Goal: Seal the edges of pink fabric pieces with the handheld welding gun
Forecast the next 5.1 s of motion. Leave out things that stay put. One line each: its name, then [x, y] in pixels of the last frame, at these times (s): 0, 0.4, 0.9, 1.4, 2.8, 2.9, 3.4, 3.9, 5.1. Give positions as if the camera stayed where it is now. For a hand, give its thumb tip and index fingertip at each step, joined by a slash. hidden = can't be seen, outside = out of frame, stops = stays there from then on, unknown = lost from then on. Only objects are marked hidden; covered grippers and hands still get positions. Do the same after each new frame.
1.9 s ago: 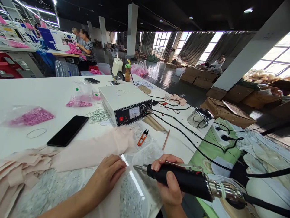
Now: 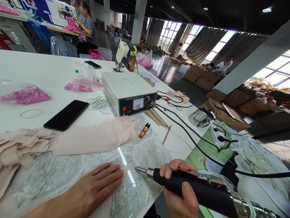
black handheld welding gun: [199, 191] [197, 189] [192, 187] [189, 185] [173, 180] [173, 180] [178, 185] [183, 185] [203, 194]
sheer pale pink fabric piece: [97, 205] [97, 204] [96, 203] [95, 205] [83, 214] [83, 214] [84, 216] [83, 216] outside
left hand: [104, 187]/[126, 183] [101, 188]/[129, 183] [102, 188]/[127, 183] [105, 184]/[123, 183] [105, 187]/[122, 184] [105, 186]/[122, 185] [104, 186]/[123, 184] [107, 186]/[123, 185] outside
right hand: [188, 181]/[182, 170] [187, 180]/[180, 169] [182, 182]/[175, 171] [175, 175]/[171, 170] [160, 172]/[157, 166] [158, 171]/[156, 168] [165, 178]/[161, 173] [168, 176]/[164, 170] [176, 183]/[174, 173]

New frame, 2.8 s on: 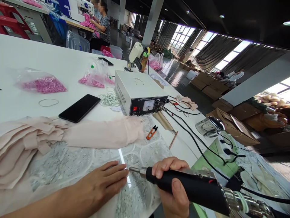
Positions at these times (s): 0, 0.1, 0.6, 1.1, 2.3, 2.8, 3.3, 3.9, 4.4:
black handheld welding gun: [191, 188] [190, 187] [196, 193] [202, 194] [221, 207] [228, 210] [234, 216] outside [235, 213]
sheer pale pink fabric piece: [93, 206] [93, 206] [93, 208] [92, 208] [55, 210] [44, 209] [57, 206] [47, 209] [53, 217]
left hand: [114, 183]/[129, 182] [114, 182]/[129, 183] [113, 182]/[130, 183] [115, 182]/[130, 183] outside/[115, 214] [101, 204]/[113, 192] [90, 203]/[121, 190] [88, 201]/[113, 187] [111, 203]/[121, 182]
right hand: [177, 177]/[173, 171] [174, 176]/[171, 172] [182, 184]/[176, 178] [185, 183]/[179, 175] [191, 191]/[189, 180] [200, 199]/[194, 186] [202, 205]/[199, 191] [213, 210]/[204, 194] [209, 206]/[199, 190]

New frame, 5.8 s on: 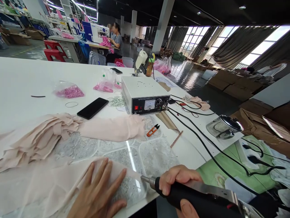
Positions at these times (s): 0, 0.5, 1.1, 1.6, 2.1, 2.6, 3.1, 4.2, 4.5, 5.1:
black handheld welding gun: hidden hidden [210, 206] [209, 207] [215, 214] [205, 208] hidden [170, 179] [168, 177] [160, 172]
sheer pale pink fabric piece: [68, 180] [68, 180] [75, 175] [72, 178] [77, 176] [73, 179] [72, 181] stops
left hand: [124, 195]/[126, 171] [120, 195]/[127, 172] [122, 198]/[129, 173] [119, 201]/[126, 174] [121, 200]/[129, 174] [120, 206]/[131, 176] [123, 208]/[133, 177] [123, 212]/[132, 176] [130, 213]/[131, 177] [133, 209]/[132, 176]

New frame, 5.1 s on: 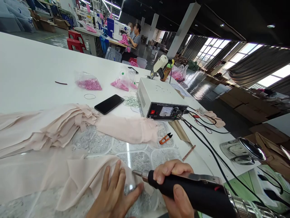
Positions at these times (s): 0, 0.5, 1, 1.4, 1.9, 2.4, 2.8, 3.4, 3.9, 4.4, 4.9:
black handheld welding gun: [196, 193] [189, 187] [182, 181] [176, 177] [175, 177] [171, 176] [175, 177] outside outside outside outside
sheer pale pink fabric piece: [84, 174] [84, 174] [83, 175] [82, 175] [82, 175] [82, 176] [82, 175] [92, 192] [101, 193] [101, 189] [102, 190]
left hand: [140, 217]/[144, 183] [134, 203]/[143, 182] [132, 192]/[143, 182] [136, 191]/[144, 180] [135, 192]/[144, 181] [136, 194]/[143, 180] [135, 195]/[143, 181] [126, 164]/[127, 159] [120, 169]/[130, 170] [136, 180]/[133, 185] [137, 189]/[140, 201]
right hand: [180, 185]/[175, 177] [173, 179]/[169, 173] [167, 175]/[164, 170] [162, 169]/[160, 164] [161, 168]/[160, 164] [158, 166]/[157, 161] [162, 166]/[160, 162] outside/[211, 212] outside outside outside

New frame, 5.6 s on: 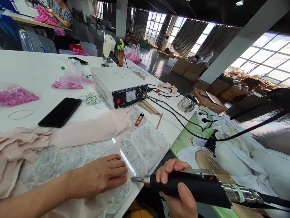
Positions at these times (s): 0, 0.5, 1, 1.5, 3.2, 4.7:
black handheld welding gun: [194, 187] [198, 189] [197, 189] [195, 195] [195, 198] [189, 199]
sheer pale pink fabric piece: [93, 203] [99, 196] [101, 195] [98, 201] [100, 194] [91, 195]
left hand: [121, 178]/[128, 185] [117, 176]/[130, 183] [115, 177]/[128, 182] [115, 183]/[129, 184] [116, 181]/[128, 180] [116, 183]/[128, 178]
right hand: [184, 181]/[177, 171] [187, 184]/[179, 172] [183, 184]/[176, 173] [182, 190]/[175, 177] [173, 192]/[168, 182] [176, 187]/[168, 195]

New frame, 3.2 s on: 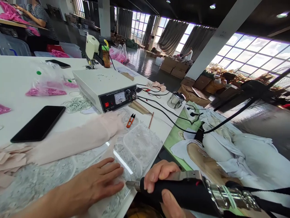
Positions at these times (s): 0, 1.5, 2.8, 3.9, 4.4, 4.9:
black handheld welding gun: [185, 193] [181, 194] hidden [172, 179] [162, 174] [173, 186]
sheer pale pink fabric piece: [93, 207] [83, 211] [87, 212] [98, 191] stops
left hand: [111, 189]/[123, 186] [110, 192]/[122, 184] [108, 194]/[121, 186] [104, 196]/[119, 187] [104, 194]/[119, 187] [97, 187]/[116, 182]
right hand: [165, 191]/[161, 182] [168, 185]/[162, 194] unknown

